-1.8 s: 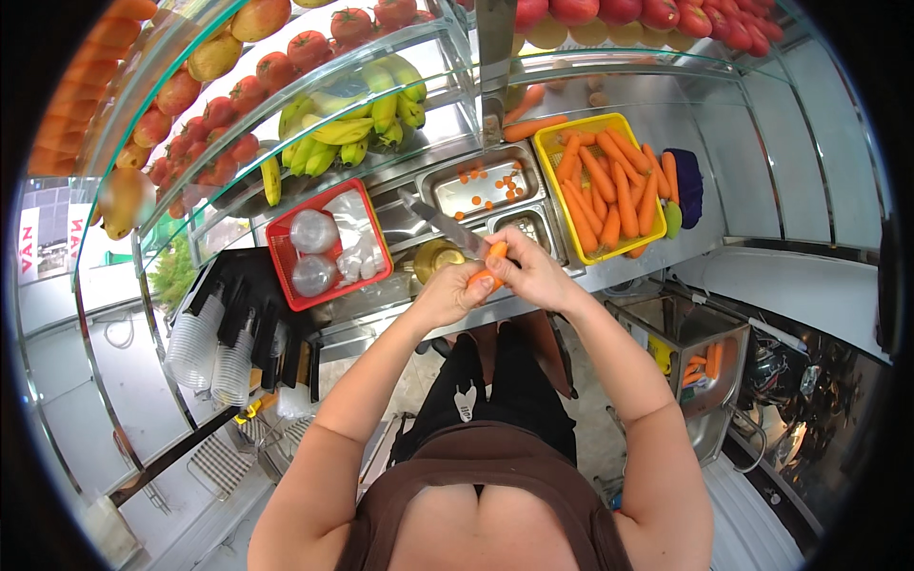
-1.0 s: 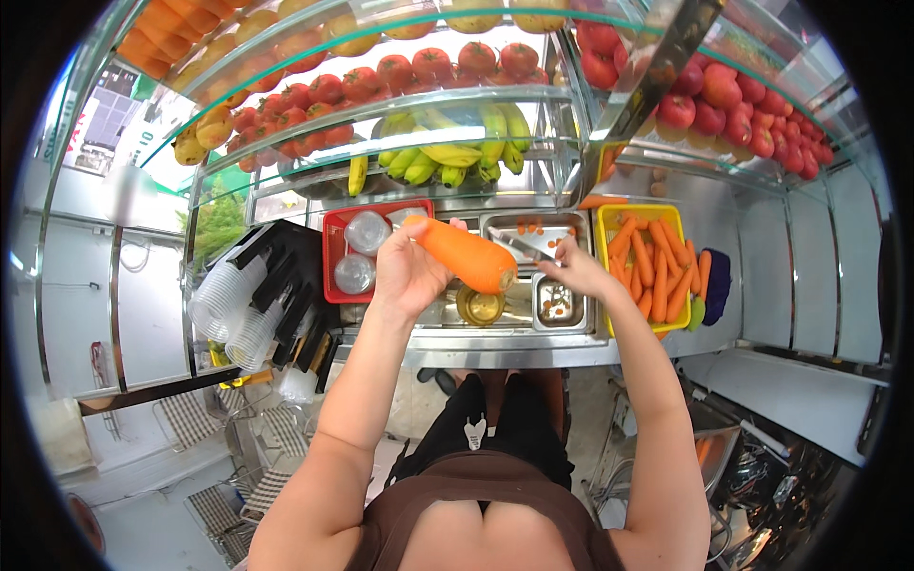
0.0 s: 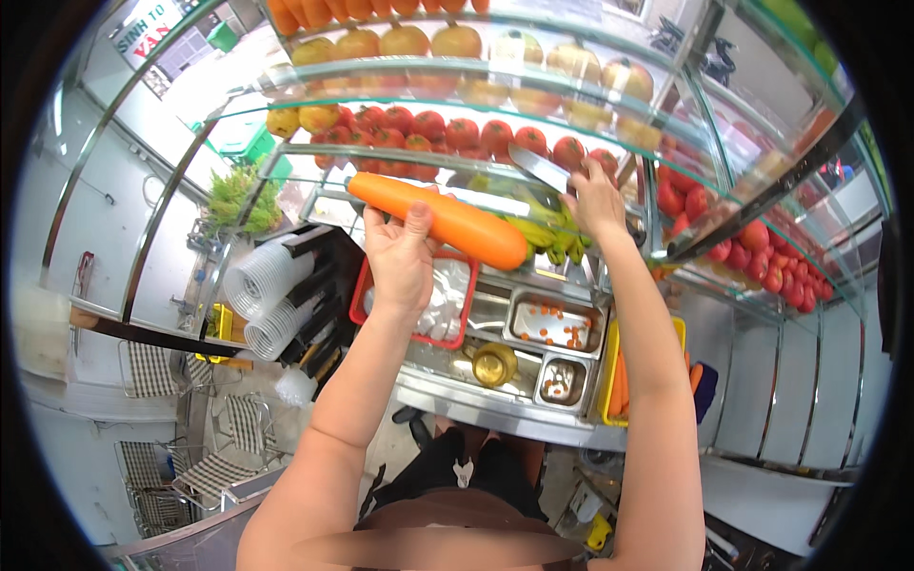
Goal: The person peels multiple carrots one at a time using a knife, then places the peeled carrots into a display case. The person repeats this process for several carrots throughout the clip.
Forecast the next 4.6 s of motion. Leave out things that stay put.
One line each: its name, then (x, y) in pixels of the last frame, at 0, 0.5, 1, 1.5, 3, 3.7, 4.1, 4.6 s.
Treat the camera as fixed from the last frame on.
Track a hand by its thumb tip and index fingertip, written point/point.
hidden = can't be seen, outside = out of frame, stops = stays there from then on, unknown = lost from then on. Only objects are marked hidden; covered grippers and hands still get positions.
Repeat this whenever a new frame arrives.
large trimmed carrot: (440, 221) (494, 64) outside outside outside outside outside outside
left hand: (415, 204)/(404, 183) (529, 29)/(506, 9) outside (474, 21)/(489, 7) outside outside outside (385, 69)/(378, 39)
right hand: (566, 199)/(573, 186) (518, 93)/(532, 59) outside outside (518, 17)/(532, 3) (508, 16)/(536, 11) (507, 10)/(538, 10) (456, 21)/(483, 13)

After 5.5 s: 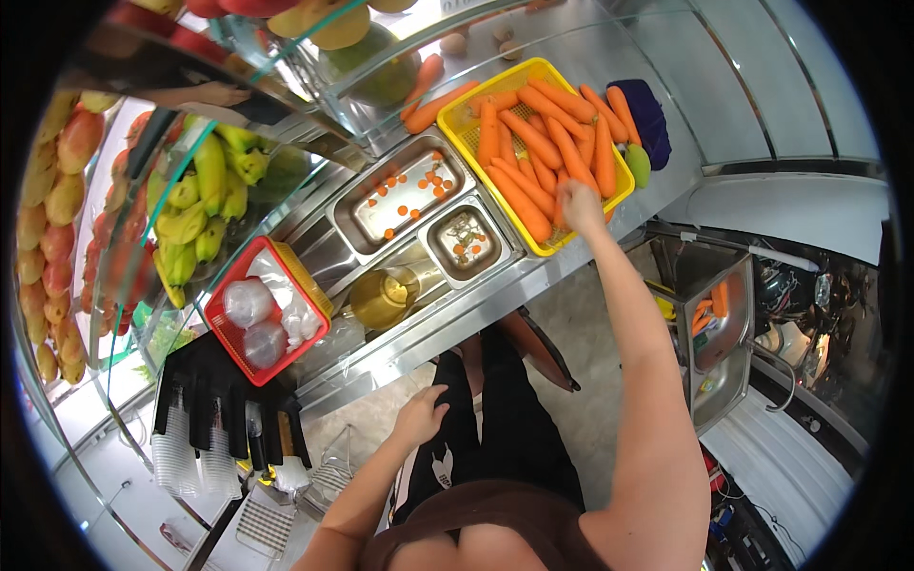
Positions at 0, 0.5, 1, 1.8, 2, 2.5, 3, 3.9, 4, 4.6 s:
medium orange carrot: hidden hidden hidden hidden hidden hidden (552, 123) (518, 118) stops
orange carrot: hidden hidden hidden hidden hidden hidden hidden (536, 180) (529, 190) (537, 133)
left hand: (445, 404)/(443, 386) (462, 412)/(458, 397) (467, 408)/(463, 393) (459, 407)/(455, 392) (462, 404)/(459, 391) (462, 404)/(458, 391) (462, 405)/(458, 392) (460, 407)/(456, 394) stops
right hand: (562, 194)/(561, 193) (532, 146)/(529, 126) (538, 164)/(534, 152) (564, 190)/(557, 169) (549, 160)/(548, 157) (541, 190)/(544, 174) (547, 129)/(550, 121) (527, 212)/(531, 205) (542, 193)/(538, 186) (539, 144)/(538, 133)

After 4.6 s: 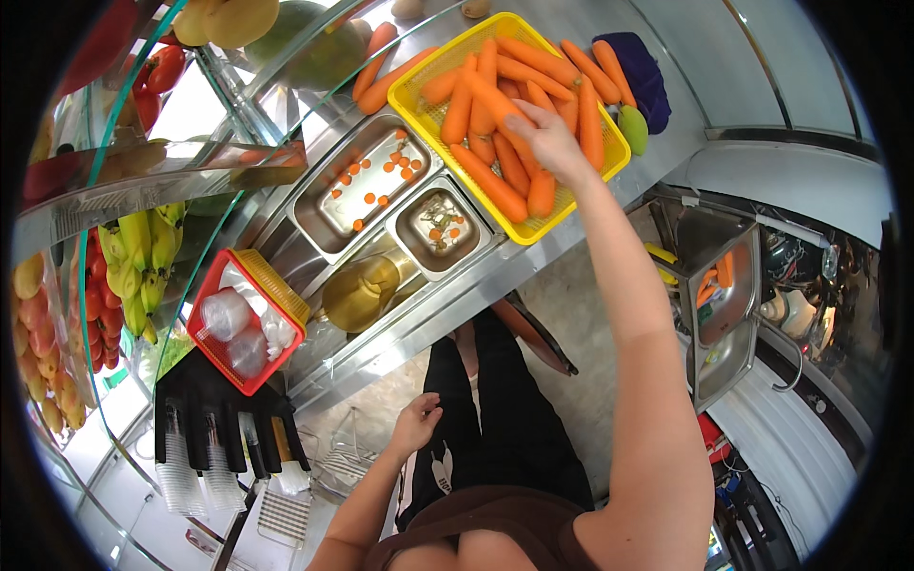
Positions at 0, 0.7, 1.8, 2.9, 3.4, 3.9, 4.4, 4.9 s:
slender orange carrot: (488, 183) (497, 193) (431, 279) (430, 293) (443, 308) (451, 321) (446, 329) (445, 328)
long thick carrot: hidden hidden hidden hidden hidden (474, 175) (459, 146) (459, 146)
orange carrot: (497, 107) (454, 124) (454, 124) (454, 124) (454, 124) (454, 124) (454, 124) hidden
long orange carrot: hidden (553, 131) (547, 121) (470, 163) (462, 119) stops
left hand: (439, 410)/(435, 396) (441, 406)/(438, 392) (447, 280)/(449, 284) (447, 303)/(451, 300) (462, 320)/(462, 315) (470, 334)/(466, 329) (464, 338)/(459, 333) (463, 338)/(459, 332)
right hand: (508, 116)/(508, 100) (501, 194)/(502, 187) (558, 164)/(568, 143) (499, 180)/(489, 162) (575, 150)/(594, 137) (510, 182)/(525, 158) (496, 151)/(520, 115) (463, 125)/(478, 96)

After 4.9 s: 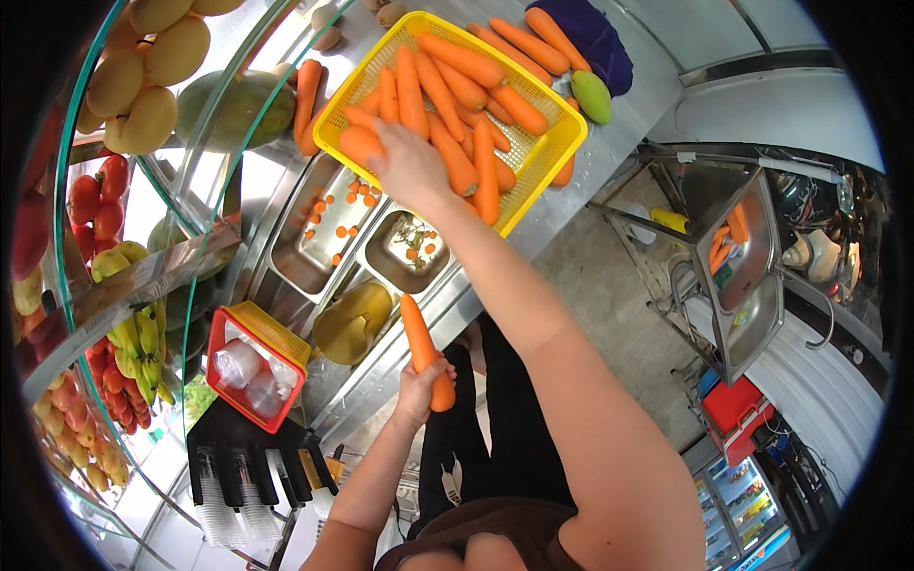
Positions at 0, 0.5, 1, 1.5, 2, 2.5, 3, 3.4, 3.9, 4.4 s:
slender orange carrot: (426, 353) (425, 353) (435, 329) (485, 186) (484, 196) (419, 321) (394, 323) (431, 262) hidden hidden
long thick carrot: (393, 169) (393, 169) (393, 169) (393, 169) (393, 169) (393, 169) (393, 169) (411, 152) (413, 292) (176, 561)
tapered orange carrot: hidden (511, 172) (559, 148) (571, 162) (552, 168) (520, 137) stops
left hand: (443, 360)/(440, 355) (442, 360)/(439, 355) (457, 343)/(447, 332) (493, 226)/(466, 187) (489, 233)/(460, 198) (444, 358)/(443, 327) (419, 347)/(415, 336) (450, 293)/(433, 270) (401, 262)/(430, 238) outside/(204, 555)
right hand: (389, 148)/(397, 113) (491, 136)/(501, 142) (591, 170)/(594, 167) (611, 216)/(575, 220) (592, 220)/(564, 220) (554, 163)/(567, 141) (433, 159)/(445, 138) (450, 163)/(437, 168) (487, 302)/(457, 281) unknown

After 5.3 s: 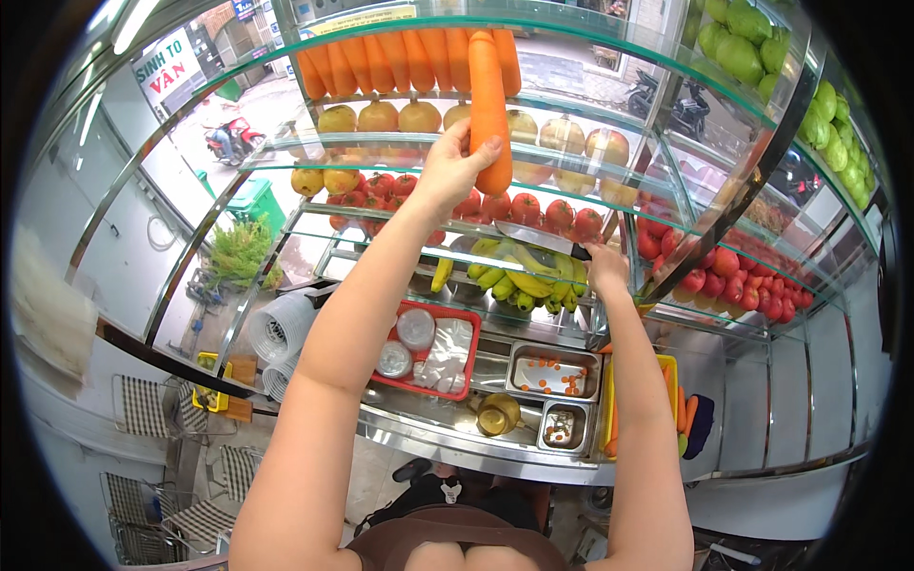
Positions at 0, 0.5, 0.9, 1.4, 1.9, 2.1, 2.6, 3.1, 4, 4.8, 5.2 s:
kitchen knife with black handle: (551, 241) (555, 244) (551, 244) (552, 245) (559, 249) (562, 274) (609, 408) (652, 415) (600, 404) (585, 410) (583, 416)
long thick carrot: (488, 114) (563, 125) (538, 60) (529, 56) (548, 121) (513, 231) (542, 362) (577, 403) (568, 422) (545, 440) (536, 447)
left hand: (500, 138)/(493, 123) (571, 119)/(563, 128) (560, 76)/(536, 70) (550, 73)/(515, 62) (542, 97)/(550, 101) (486, 205)/(528, 204) (531, 347)/(548, 349) (592, 382)/(592, 397) (590, 412)/(583, 420) (583, 437)/(574, 428) (570, 434)/(570, 436)
right hand: (586, 266)/(586, 244) (589, 268)/(588, 250) (587, 269)/(586, 254) (586, 270)/(586, 253) (587, 265)/(581, 250) (584, 304)/(590, 284) (587, 446)/(583, 436) (637, 439)/(626, 429) (601, 436)/(616, 397) (590, 441)/(602, 413) (594, 450)/(602, 419)

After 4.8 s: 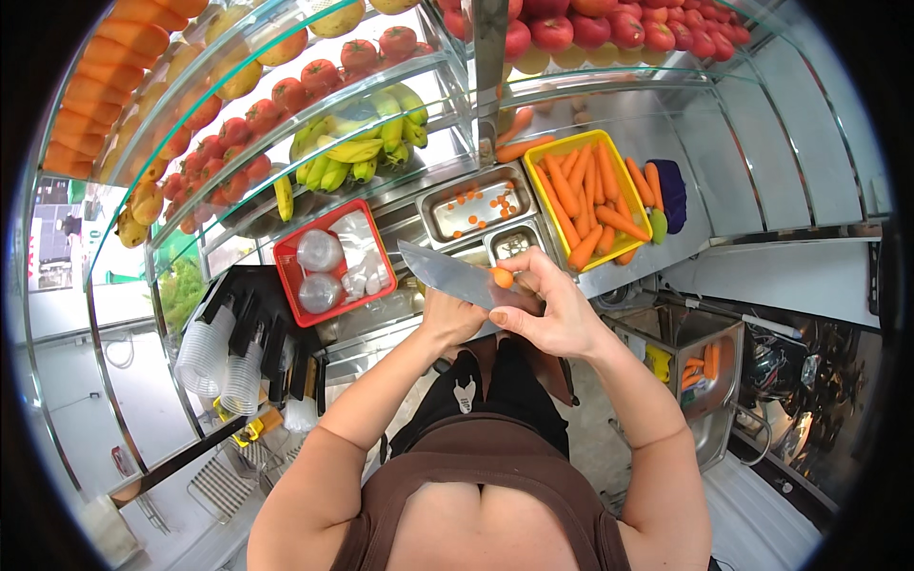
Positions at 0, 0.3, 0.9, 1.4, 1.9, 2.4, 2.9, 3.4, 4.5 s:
kitchen knife with black handle: (466, 280) (463, 293) (461, 285) (466, 222) (386, 220) (324, 107) (282, 116) stops
long thick carrot: (460, 319) (456, 331) (473, 310) (447, 312) (349, 315) (214, 282) (175, 90) outside outside
left hand: (503, 295)/(492, 284) (486, 298)/(492, 296) (491, 307)/(481, 303) (452, 309)/(455, 325) (302, 292)/(365, 308) (150, 257)/(203, 263) (92, 110)/(128, 75) outside (186, 6)/outside
right hand: (496, 316)/(500, 266) (503, 329)/(499, 278) (491, 320)/(489, 289) (487, 221)/(487, 226) (392, 205)/(408, 198) (325, 99)/(334, 85) (270, 104)/(265, 91) unknown

